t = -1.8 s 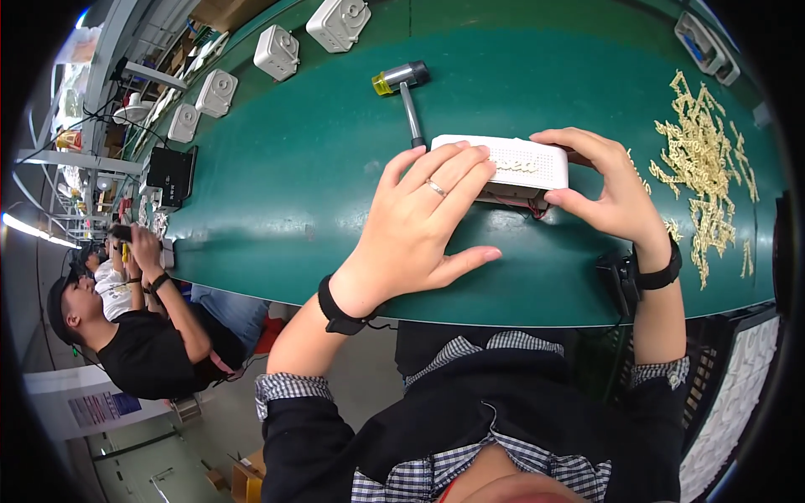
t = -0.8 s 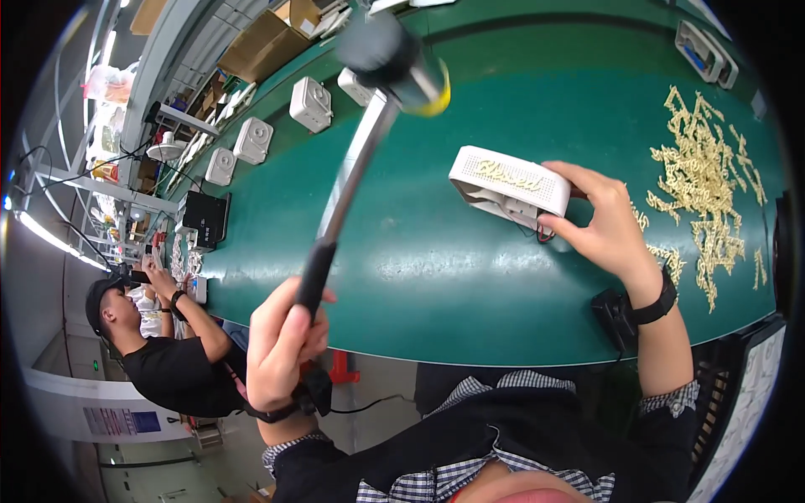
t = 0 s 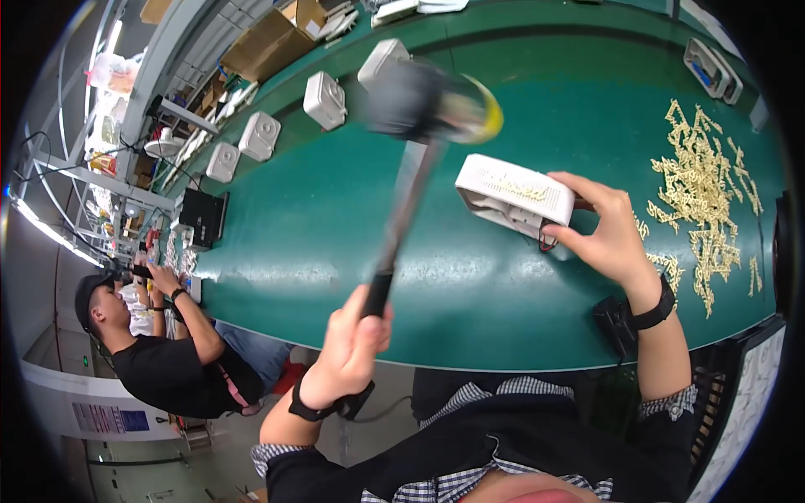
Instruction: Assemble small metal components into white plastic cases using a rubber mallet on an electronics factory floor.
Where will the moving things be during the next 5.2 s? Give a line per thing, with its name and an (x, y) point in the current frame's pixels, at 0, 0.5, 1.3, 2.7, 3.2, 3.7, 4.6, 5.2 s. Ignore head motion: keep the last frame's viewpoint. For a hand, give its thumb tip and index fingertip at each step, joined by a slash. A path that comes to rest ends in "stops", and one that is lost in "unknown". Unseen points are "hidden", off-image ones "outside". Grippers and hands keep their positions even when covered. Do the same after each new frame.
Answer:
rubber mallet with black and yellow head: (398, 226) (397, 212) (387, 194) (424, 200) stops
white plastic case: (514, 196) (511, 199) (496, 203) (502, 46) stops
white plastic case: (384, 64) (384, 64) (384, 64) (441, 58) (526, 227) (520, 234) (520, 234) (530, 241)
gold Blessed lettering piece: hidden hidden hidden hidden (611, 206) (617, 203) (597, 190) (528, 235)
left hand: (370, 313)/(381, 321) (374, 314)/(382, 316) (385, 245)/(378, 257) (402, 166)/(406, 169) (368, 177)/(373, 178) (354, 180)/(357, 180) (473, 265)/(472, 246) (502, 235)/(529, 225)
right hand: (549, 229)/(549, 175) (548, 232)/(547, 176) (550, 227)/(553, 176) (498, 0)/outside (563, 275)/(535, 202) (627, 210)/(630, 202) (606, 194)/(603, 189) (556, 263)/(558, 204)

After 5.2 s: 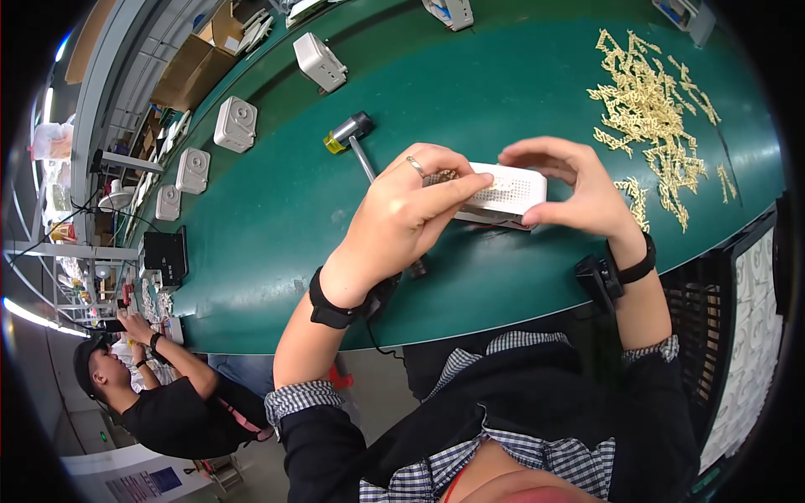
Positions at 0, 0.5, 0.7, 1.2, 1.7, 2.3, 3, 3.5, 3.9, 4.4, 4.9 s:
rubber mallet with black and yellow head: (371, 179) (371, 179) (371, 179) (371, 179) (379, 186) (394, 208) (345, 194) (350, 176) (355, 240) (345, 251) (345, 251)
white plastic case: (491, 195) (495, 193) (496, 193) (495, 192) (481, 150) (481, 150) (475, 146) (474, 145) (488, 72) outside outside
white plastic case: (320, 62) (320, 62) (320, 62) (320, 62) (320, 62) (320, 62) (320, 62) (320, 62) (320, 62) (320, 62) (355, 38)
white plastic case: (235, 124) (235, 124) (235, 124) (235, 124) (235, 124) (235, 124) (235, 124) (235, 124) (235, 124) (235, 124) (269, 87)
gold Blessed lettering piece: (484, 186) (497, 184) (500, 185) (502, 186) (479, 136) (484, 136) (474, 129) (474, 126) hidden hidden hidden
left hand: (459, 195)/(483, 177) (458, 198)/(490, 181) (460, 202)/(493, 185) (464, 206)/(494, 188) (384, 236)/(361, 222) (346, 256)/(361, 262) (337, 248)/(348, 278) (338, 219)/(350, 243) (349, 260)/(347, 256) (264, 151)/(249, 142) (292, 93)/(269, 103)
right hand: (522, 209)/(509, 150) (526, 227)/(511, 165) (526, 227)/(511, 166) (530, 233)/(511, 179) (516, 199)/(513, 141) (503, 187)/(506, 125) (503, 186)/(505, 125) (505, 182)/(511, 124) (533, 68)/(529, 42) outside (396, 24)/(424, 10)

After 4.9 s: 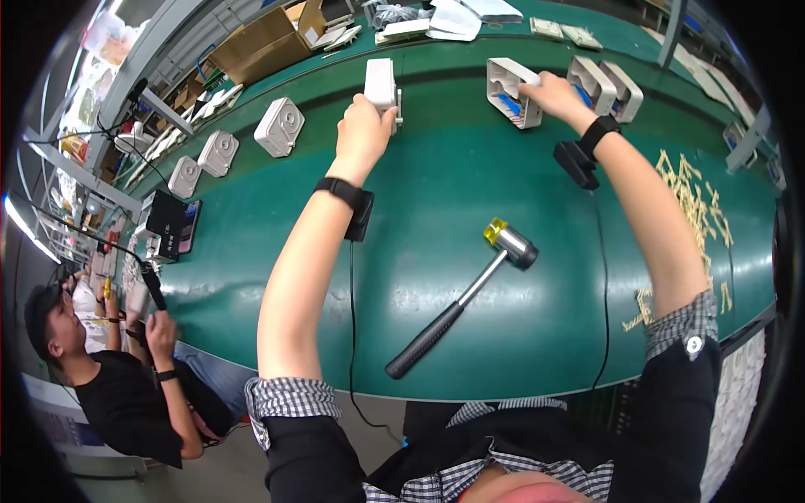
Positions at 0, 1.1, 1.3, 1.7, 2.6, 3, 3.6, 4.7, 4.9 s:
white plastic case: (513, 93) (557, 405) (542, 381) (489, 359) (470, 362) stops
white plastic case: (382, 93) (575, 362) (546, 340) (482, 324) (456, 339) (456, 339) (456, 339) (460, 320) (461, 317)
gold Blessed lettering piece: hidden hidden hidden (619, 289) (507, 343) (472, 304) (454, 303) (456, 317) (460, 315)
gold Blessed lettering piece: hidden hidden hidden hidden (552, 317) (504, 271) (539, 242) (521, 284) (520, 284)
left hand: (400, 110)/(366, 110) (528, 411)/(579, 368) (514, 397)/(547, 337) (471, 375)/(493, 316) (484, 367)/(485, 333) (458, 311)/(456, 304) (429, 321)/(440, 308) (434, 331)/(460, 318) (435, 332)/(464, 319)
right hand: (515, 88)/(536, 84) (629, 331)/(643, 302) (629, 320)/(633, 311) (620, 306)/(621, 289) (515, 340)/(510, 327) (475, 295)/(446, 293) (509, 265)/(500, 246) (497, 313)/(488, 287) (499, 316)/(491, 288)

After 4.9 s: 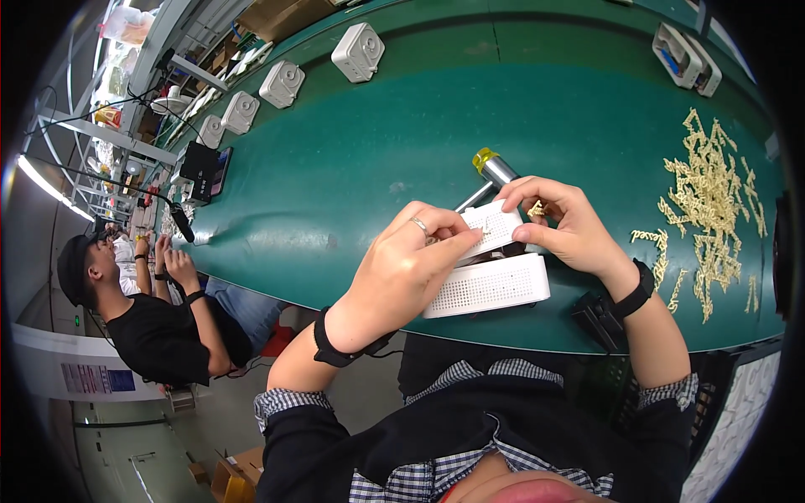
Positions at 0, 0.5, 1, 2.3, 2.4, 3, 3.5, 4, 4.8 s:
rubber mallet with black and yellow head: (467, 204) (467, 204) (467, 204) (467, 204) (467, 204) (467, 204) (467, 204) (467, 204) (437, 209)
white plastic case: (485, 285) (485, 285) (485, 285) (485, 285) (485, 285) (480, 289) (481, 298) (474, 297) (479, 287)
white plastic case: (475, 231) (476, 233) (467, 233) (467, 241) (467, 241) (467, 241) (467, 241) (467, 241) (457, 242)
gold Blessed lettering piece: (475, 231) (478, 233) (476, 235) hidden hidden (445, 245) (445, 245) (445, 245) (455, 241)
gold Blessed lettering piece: (537, 210) (536, 216) hidden (458, 303) (465, 299) (467, 306) (477, 300) (482, 305) (476, 292)
left hand: (451, 248)/(478, 234) (449, 248)/(477, 235) (447, 289)/(469, 243) (459, 323)/(471, 302) (458, 323)/(472, 301) (452, 308)/(467, 285) (450, 314)/(467, 293) (445, 324)/(468, 305) (413, 246)/(405, 227)
right hand: (515, 239)/(509, 212) (514, 239)/(507, 210) (517, 241)/(501, 221) (487, 306)/(493, 272) (488, 310)/(493, 274) (531, 306)/(522, 264) (528, 320)/(518, 280) (527, 328)/(504, 300) (508, 248)/(485, 202)

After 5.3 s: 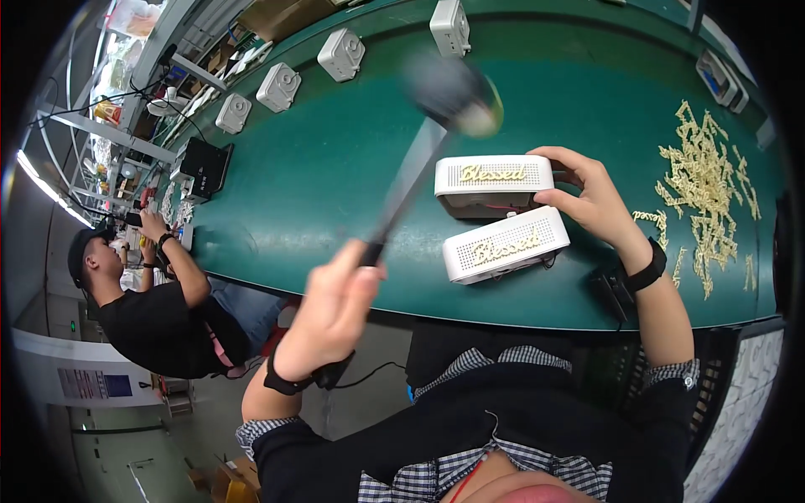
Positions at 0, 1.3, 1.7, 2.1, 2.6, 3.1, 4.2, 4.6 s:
rubber mallet with black and yellow head: (395, 207) (419, 235) (359, 232) (387, 325) (429, 321) (330, 257) (351, 219) (351, 219)
white plastic case: (506, 245) (506, 245) (506, 245) (513, 254) (494, 260) (503, 260) (504, 263) (512, 252)
white plastic case: (494, 184) (492, 196) (490, 201) stops
gold Blessed lettering piece: (493, 174) (486, 192) (487, 198) stops
gold Blessed lettering piece: (506, 246) (506, 246) (506, 246) (508, 259) (504, 260) (499, 260) (500, 263) (506, 258)
left hand: (352, 260)/(360, 267) (385, 294)/(384, 302) (338, 304)/(343, 320) (356, 368)/(352, 374) (395, 362)/(386, 357) (323, 309)/(321, 304) (472, 285)/(472, 260) (466, 281)/(468, 270)
right hand: (538, 197)/(528, 157) (532, 216)/(523, 171) (536, 225)/(528, 173) (539, 278)/(558, 228) (533, 268)/(548, 225) (532, 277)/(535, 225) (530, 275)/(535, 257) (530, 277)/(534, 259)

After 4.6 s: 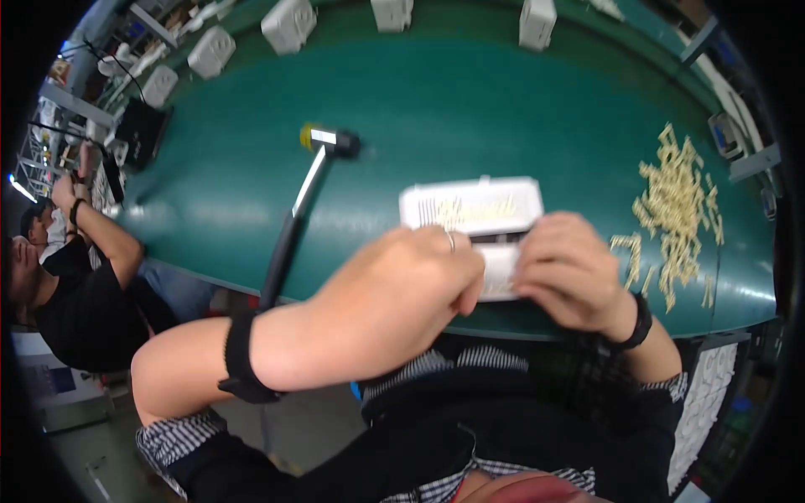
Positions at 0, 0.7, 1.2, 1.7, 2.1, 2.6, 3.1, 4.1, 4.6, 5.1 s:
rubber mallet with black and yellow head: (296, 216) (296, 216) (296, 216) (296, 216) (296, 216) (270, 228) (396, 346) (329, 336) (310, 151) (329, 144)
white plastic case: (496, 272) (485, 278) (495, 278) (495, 275) (482, 278) (473, 269) (459, 270) (466, 271) (484, 245) (676, 83)
white plastic case: (470, 207) (470, 207) (470, 207) (470, 207) (470, 207) (469, 214) (462, 211) (464, 207) (463, 183) (682, 51)
gold Blessed lettering piece: (498, 287) (609, 251) (477, 282) (500, 283) (483, 281) (472, 267) (440, 267) hidden hidden hidden
left hand: (444, 303)/(449, 293) (401, 283)/(400, 246) (456, 299)/(495, 289) (454, 299)/(497, 282) (388, 305)/(390, 235) (266, 300)/(279, 316) (348, 409)/(338, 402) (329, 405)/(328, 406) (298, 183)/(291, 179) (320, 170)/(309, 143)
right hand: (514, 300)/(521, 282) (624, 280)/(626, 269) (523, 298)/(533, 266) (521, 306)/(526, 272) (532, 326)/(528, 263) (495, 290)/(507, 203) (499, 277)/(508, 200) (500, 266)/(511, 195) (514, 229)/(505, 191) (693, 99)/(699, 78)

